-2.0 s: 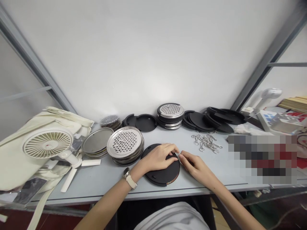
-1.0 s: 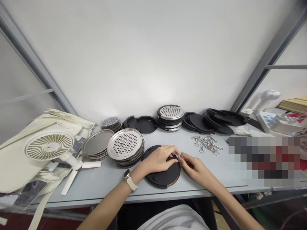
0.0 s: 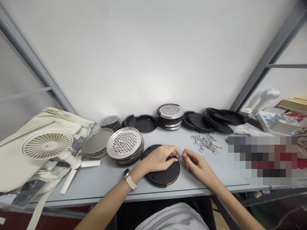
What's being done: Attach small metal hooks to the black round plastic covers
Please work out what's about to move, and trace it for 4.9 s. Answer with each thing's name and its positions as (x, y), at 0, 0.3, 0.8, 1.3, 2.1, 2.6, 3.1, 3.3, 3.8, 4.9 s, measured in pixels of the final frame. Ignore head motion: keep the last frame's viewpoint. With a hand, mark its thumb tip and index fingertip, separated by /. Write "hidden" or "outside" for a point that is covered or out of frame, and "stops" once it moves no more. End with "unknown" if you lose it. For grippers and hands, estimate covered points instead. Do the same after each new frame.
right hand: (183, 154)/(187, 164) (178, 158)/(183, 167) (177, 159)/(186, 169) (177, 158)/(184, 169) (178, 157)/(183, 168) (178, 159)/(184, 169) (178, 158)/(183, 169) (178, 158)/(184, 169) (178, 158)/(184, 169) (181, 156)/(185, 167)

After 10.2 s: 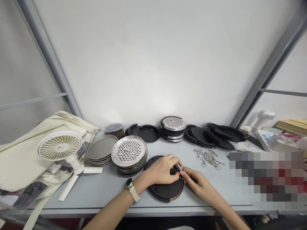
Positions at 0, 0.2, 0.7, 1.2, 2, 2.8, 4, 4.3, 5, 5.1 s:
left hand: (179, 174)/(182, 168) (179, 174)/(182, 169) (179, 173)/(182, 170) (180, 173)/(184, 169) (180, 172)/(183, 168) (176, 168)/(180, 170) (180, 173)/(184, 170) stops

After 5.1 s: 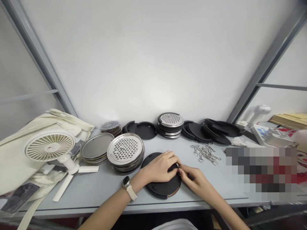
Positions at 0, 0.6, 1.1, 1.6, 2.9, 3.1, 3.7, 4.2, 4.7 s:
left hand: (177, 169)/(181, 167) (176, 164)/(179, 167) (174, 163)/(180, 163) (175, 163)/(181, 163) (176, 162)/(177, 163) (175, 161)/(176, 162) (173, 160)/(175, 161) (176, 170)/(179, 168) (176, 170)/(178, 168)
right hand: (179, 170)/(187, 179) (181, 168)/(190, 178) (185, 166)/(184, 167) (180, 167)/(178, 165) (178, 169)/(179, 169) (179, 167)/(180, 169) (180, 167)/(186, 175) (180, 167)/(187, 176) (180, 168)/(187, 177)

